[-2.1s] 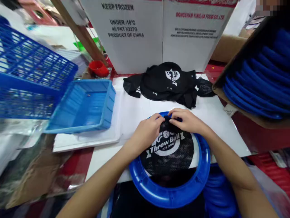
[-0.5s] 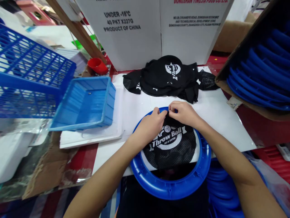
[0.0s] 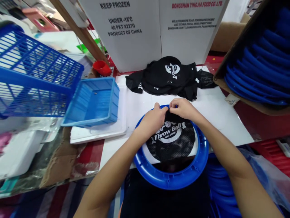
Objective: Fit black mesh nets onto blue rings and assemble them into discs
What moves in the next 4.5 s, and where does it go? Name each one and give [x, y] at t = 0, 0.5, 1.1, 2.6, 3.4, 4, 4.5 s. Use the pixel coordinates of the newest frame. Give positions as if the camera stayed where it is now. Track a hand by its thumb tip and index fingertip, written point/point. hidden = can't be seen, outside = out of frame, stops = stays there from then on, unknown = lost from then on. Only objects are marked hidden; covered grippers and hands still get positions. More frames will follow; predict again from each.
blue plastic ring: [171, 147] [171, 147] [171, 146] [172, 138] [172, 140] [170, 137] [169, 137]
left hand: [164, 112]/[165, 111] [165, 112]/[166, 111] [164, 112]/[166, 111] [171, 152]/[174, 150] [170, 150]/[177, 149] [168, 160]/[180, 161] [164, 160]/[180, 159]
right hand: [170, 109]/[174, 112] [171, 107]/[175, 111] [172, 109]/[178, 111] [179, 151]/[171, 148] [186, 154]/[182, 153] [184, 162]/[182, 163] [185, 161]/[179, 161]

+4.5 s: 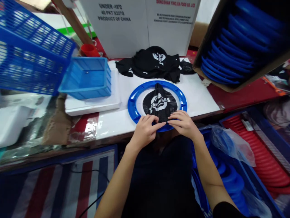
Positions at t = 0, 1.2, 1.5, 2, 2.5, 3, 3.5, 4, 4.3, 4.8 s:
blue plastic ring: [157, 106] [162, 118] [160, 117] [160, 114] [161, 115] [161, 116] [162, 117] [159, 116] stops
black mesh net with Throw Ball logo: [159, 104] [161, 113] [160, 113] [159, 110] [159, 109] [160, 110] [160, 111] [159, 113] [159, 112] [162, 111]
left hand: [154, 124]/[166, 122] [150, 103]/[151, 102] [149, 94]/[147, 96] [149, 94]/[148, 96] [143, 92]/[144, 94] [142, 93]/[144, 95] [142, 93]/[144, 96] [142, 97]/[150, 97] [141, 100]/[142, 104] [141, 127]/[141, 122]
right hand: [170, 122]/[166, 124] [154, 99]/[152, 99] [153, 98]/[153, 98] [149, 89]/[149, 91] [146, 89]/[146, 90] [145, 90]/[145, 91] [147, 91]/[144, 92] [173, 115]/[175, 114] [176, 107]/[175, 109] [167, 95]/[167, 97]

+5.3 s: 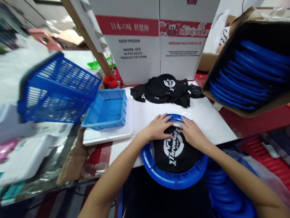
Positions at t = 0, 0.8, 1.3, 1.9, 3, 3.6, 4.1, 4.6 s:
blue plastic ring: [174, 151] [174, 156] [172, 156] [171, 157] [172, 157] [173, 155] [172, 155] [175, 158]
left hand: [171, 137]/[173, 126] [171, 121]/[172, 123] [171, 120]/[171, 122] [171, 120]/[171, 123] [170, 119]/[171, 122] [170, 119]/[171, 121] [169, 120]/[170, 121] [168, 132]/[168, 129]
right hand: [181, 129]/[179, 130] [176, 120]/[176, 122] [177, 120]/[177, 123] [177, 120]/[180, 124] [171, 119]/[171, 121] [172, 120]/[172, 122] [172, 120]/[173, 122] [182, 121]/[176, 121]

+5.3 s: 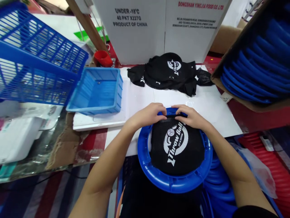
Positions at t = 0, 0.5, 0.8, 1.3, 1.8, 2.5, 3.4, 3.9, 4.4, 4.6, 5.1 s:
blue plastic ring: [175, 150] [175, 149] [175, 149] [174, 150] [174, 149] [174, 149] [173, 148] [173, 149] [176, 141] [174, 143] [170, 151]
black mesh net with Throw Ball logo: [176, 144] [176, 142] [177, 141] [176, 142] [176, 142] [176, 142] [175, 141] [175, 142] [177, 135] [177, 139] [174, 145]
left hand: [166, 118]/[165, 119] [165, 115]/[164, 114] [164, 115]/[166, 112] [164, 114]/[165, 113] [163, 114]/[166, 114] [163, 113]/[165, 113] [167, 112]/[169, 109] [165, 112]/[167, 112] [169, 112]/[169, 111] [172, 121]/[166, 118] [171, 125]/[166, 119]
right hand: [175, 118]/[174, 117] [175, 112]/[176, 112] [175, 112]/[176, 113] [175, 112]/[176, 113] [175, 111]/[175, 113] [172, 111]/[171, 112] [169, 111]/[169, 112] [169, 111]/[168, 113] [187, 107]/[187, 110] [196, 116]/[194, 120] [176, 122]/[171, 120]

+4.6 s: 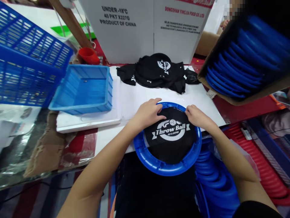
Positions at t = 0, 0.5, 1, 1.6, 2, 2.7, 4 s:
blue plastic ring: [168, 139] [164, 145] [168, 143] [168, 142] [166, 142] stops
black mesh net with Throw Ball logo: [170, 134] [167, 140] [170, 139] stops
left hand: [164, 117]/[159, 115] [164, 121]/[159, 116] [162, 122]/[157, 120] [159, 110]/[156, 111] [159, 108]/[158, 110] stops
right hand: [186, 112]/[185, 115] [168, 118]/[164, 117] [172, 116]/[173, 116] [175, 108]/[175, 110] [174, 108]/[173, 111] [175, 109]/[174, 111] [169, 107]/[169, 109]

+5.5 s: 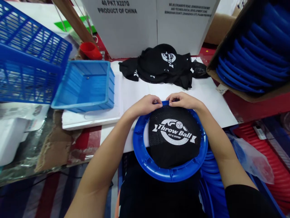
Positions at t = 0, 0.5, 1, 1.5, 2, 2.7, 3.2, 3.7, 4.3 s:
blue plastic ring: [170, 141] [170, 141] [174, 145] [174, 149] [174, 150] [176, 148] stops
black mesh net with Throw Ball logo: [174, 135] [174, 136] [177, 139] [179, 144] [178, 144] [179, 142] stops
left hand: [161, 105]/[162, 107] [162, 106]/[162, 108] [161, 111]/[159, 111] [164, 113]/[165, 116] [164, 112]/[164, 114] [162, 108]/[162, 109] [166, 116]/[166, 115] [165, 113]/[166, 114] [165, 109]/[164, 110]
right hand: [170, 105]/[170, 106] [163, 107]/[162, 108] [172, 108]/[171, 109] [168, 113]/[166, 115] [166, 112]/[166, 112] [170, 110]/[171, 111] [168, 112]/[166, 114] [167, 112]/[168, 112] [169, 110]/[167, 111]

